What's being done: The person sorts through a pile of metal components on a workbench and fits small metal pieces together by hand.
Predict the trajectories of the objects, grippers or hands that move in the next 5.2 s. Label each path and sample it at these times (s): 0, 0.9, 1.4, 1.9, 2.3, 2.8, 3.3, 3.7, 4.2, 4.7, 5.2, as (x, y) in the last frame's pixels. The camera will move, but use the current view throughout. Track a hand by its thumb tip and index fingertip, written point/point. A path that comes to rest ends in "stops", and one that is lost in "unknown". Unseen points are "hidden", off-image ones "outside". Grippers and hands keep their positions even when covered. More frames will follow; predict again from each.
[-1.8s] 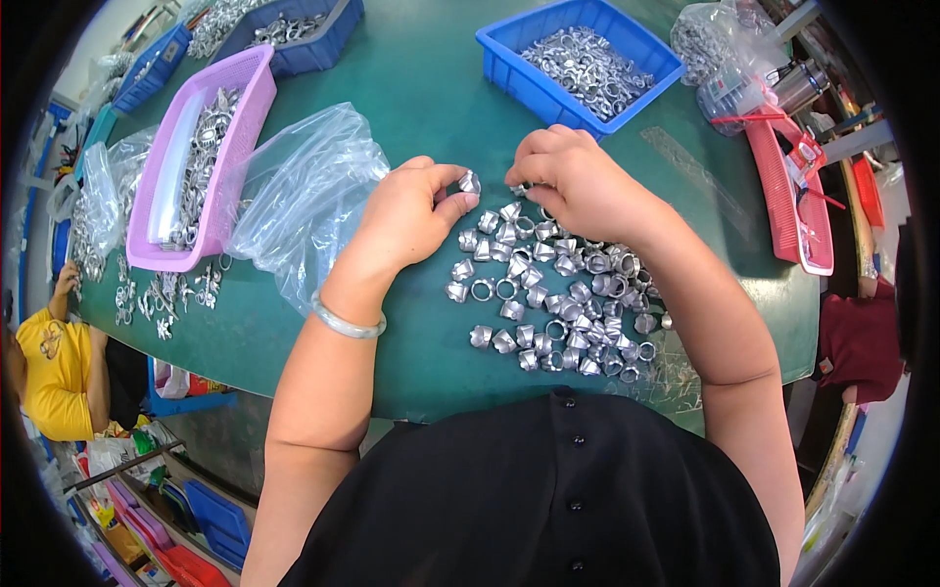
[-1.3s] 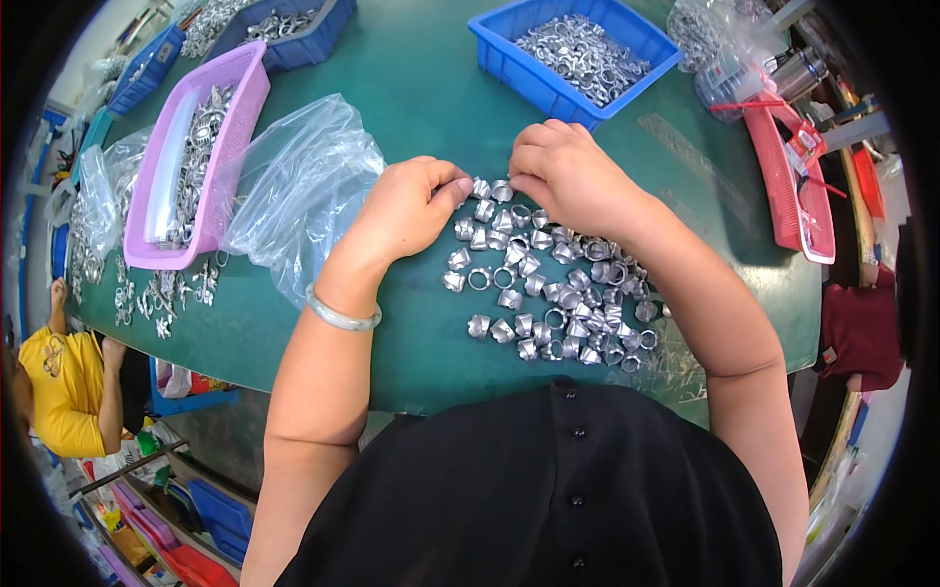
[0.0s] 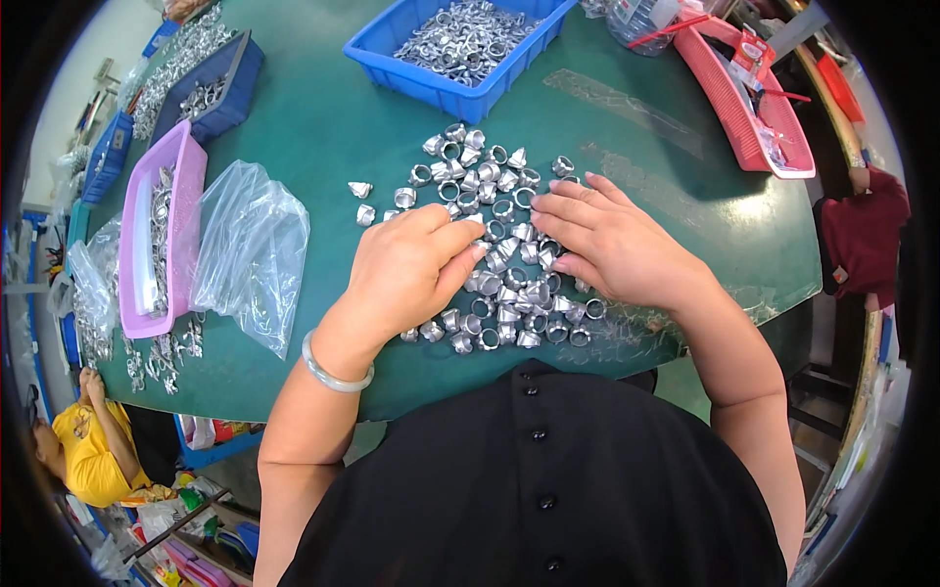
silver metal ring: hidden hidden hidden hidden hidden hidden hidden hidden (624, 272) (627, 279) (642, 286)
left hand: (478, 256)/(481, 235) (505, 273)/(512, 251) (507, 267)/(513, 245) (512, 290)/(528, 265) (509, 287)/(508, 278) (504, 291)/(516, 277) (513, 302)/(525, 288) (516, 296)/(520, 282) (479, 247)/(485, 235) (472, 247)/(477, 235) (472, 249)/(476, 235)
right hand: (566, 262)/(545, 219) (597, 281)/(584, 264) (617, 298)/(613, 287) (626, 325)/(621, 312) (593, 278)/(587, 243) (597, 264)/(589, 252) (604, 295)/(602, 285) (624, 261)/(622, 255) (657, 256)/(646, 232) (642, 289)/(645, 269) (649, 303)/(654, 279)

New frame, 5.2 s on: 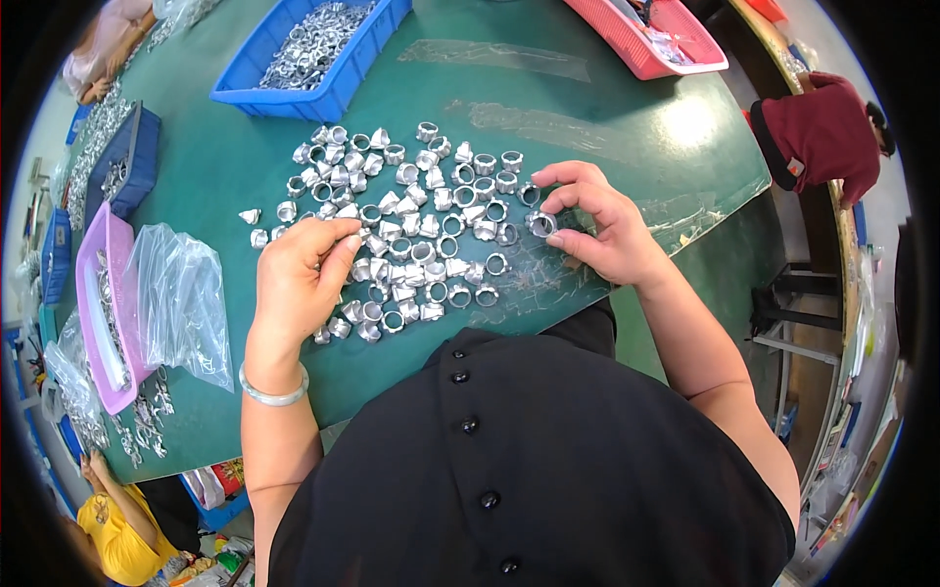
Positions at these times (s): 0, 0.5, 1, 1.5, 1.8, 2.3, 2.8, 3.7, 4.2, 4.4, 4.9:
silver metal ring: (542, 225) (428, 251) (401, 248) (402, 251) (400, 257) hidden hidden hidden hidden hidden hidden
silver metal ring: hidden hidden hidden hidden hidden (483, 165) (492, 165) (522, 163) (466, 157) (468, 154) hidden
left hand: (352, 241)/(353, 227) (413, 269)/(435, 249) (389, 254)/(411, 244) (397, 252)/(414, 243) (391, 265)/(399, 249) (385, 268)/(393, 238) (370, 250)/(375, 227) (341, 237)/(350, 219) (333, 241)/(341, 222) stops
right hand: (559, 240)/(554, 214) (452, 262)/(436, 237) (425, 261)/(409, 234) (424, 266)/(403, 237) (456, 230)/(441, 209) (509, 172)/(494, 157) (521, 180)/(518, 173) (534, 167)/(519, 144) (489, 188)/(467, 173) (484, 155)/(467, 146) (432, 151)/(413, 143)

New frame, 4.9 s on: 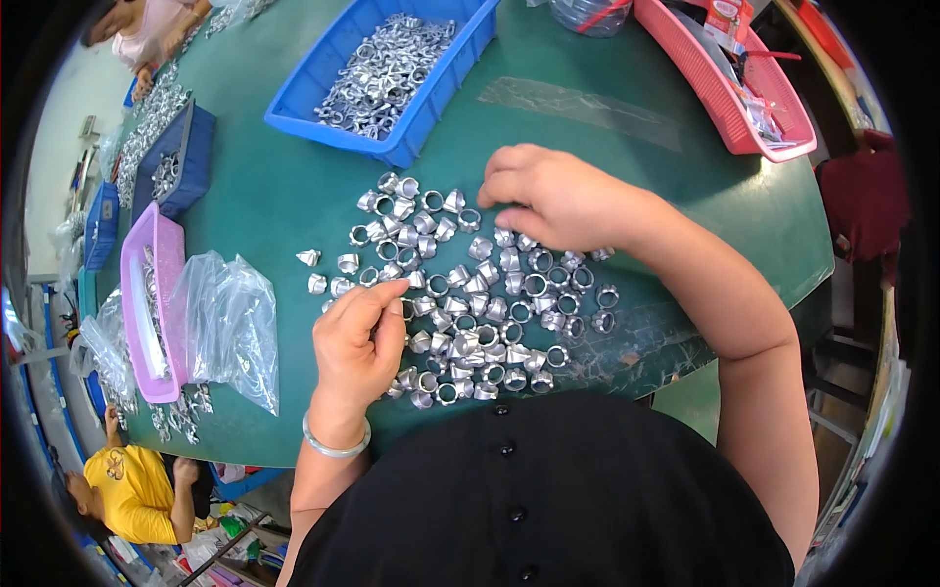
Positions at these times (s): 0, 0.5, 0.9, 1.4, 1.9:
silver metal ring: (490, 208) (475, 218) (464, 218) (412, 307) (409, 312)
left hand: (391, 301)/(399, 284) (385, 300)/(390, 281) (393, 299)/(396, 281) (404, 305)/(416, 303) (401, 316)/(417, 315)
right hand: (508, 219)/(489, 205) (493, 225)/(478, 209) (474, 229)/(440, 198) (440, 318)/(385, 244) (432, 298)/(399, 241)

